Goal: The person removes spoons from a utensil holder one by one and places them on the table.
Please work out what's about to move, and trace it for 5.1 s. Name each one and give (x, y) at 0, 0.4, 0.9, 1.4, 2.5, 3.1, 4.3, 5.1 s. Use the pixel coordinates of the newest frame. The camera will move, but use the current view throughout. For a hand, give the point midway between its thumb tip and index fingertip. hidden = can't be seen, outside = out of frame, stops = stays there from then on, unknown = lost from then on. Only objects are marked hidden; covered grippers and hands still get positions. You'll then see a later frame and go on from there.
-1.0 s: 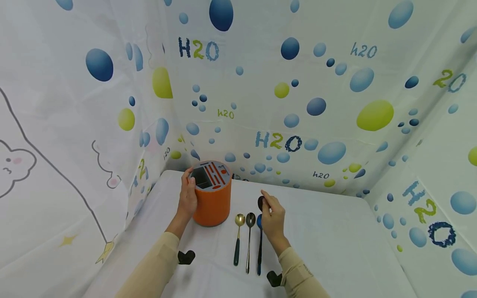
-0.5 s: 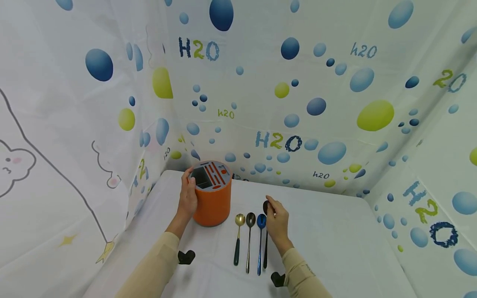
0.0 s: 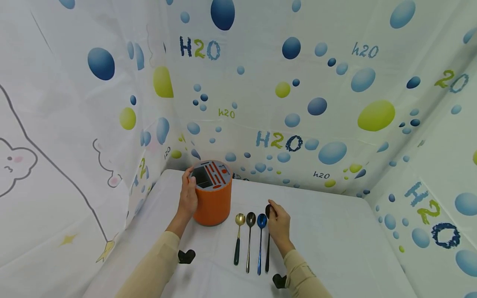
purple long-handled spoon: (269, 235) (270, 236) (271, 239) (271, 241) (271, 244) stops
right hand: (264, 204) (265, 206) (267, 210) (267, 213) (268, 217) (267, 218) (267, 219) (269, 216)

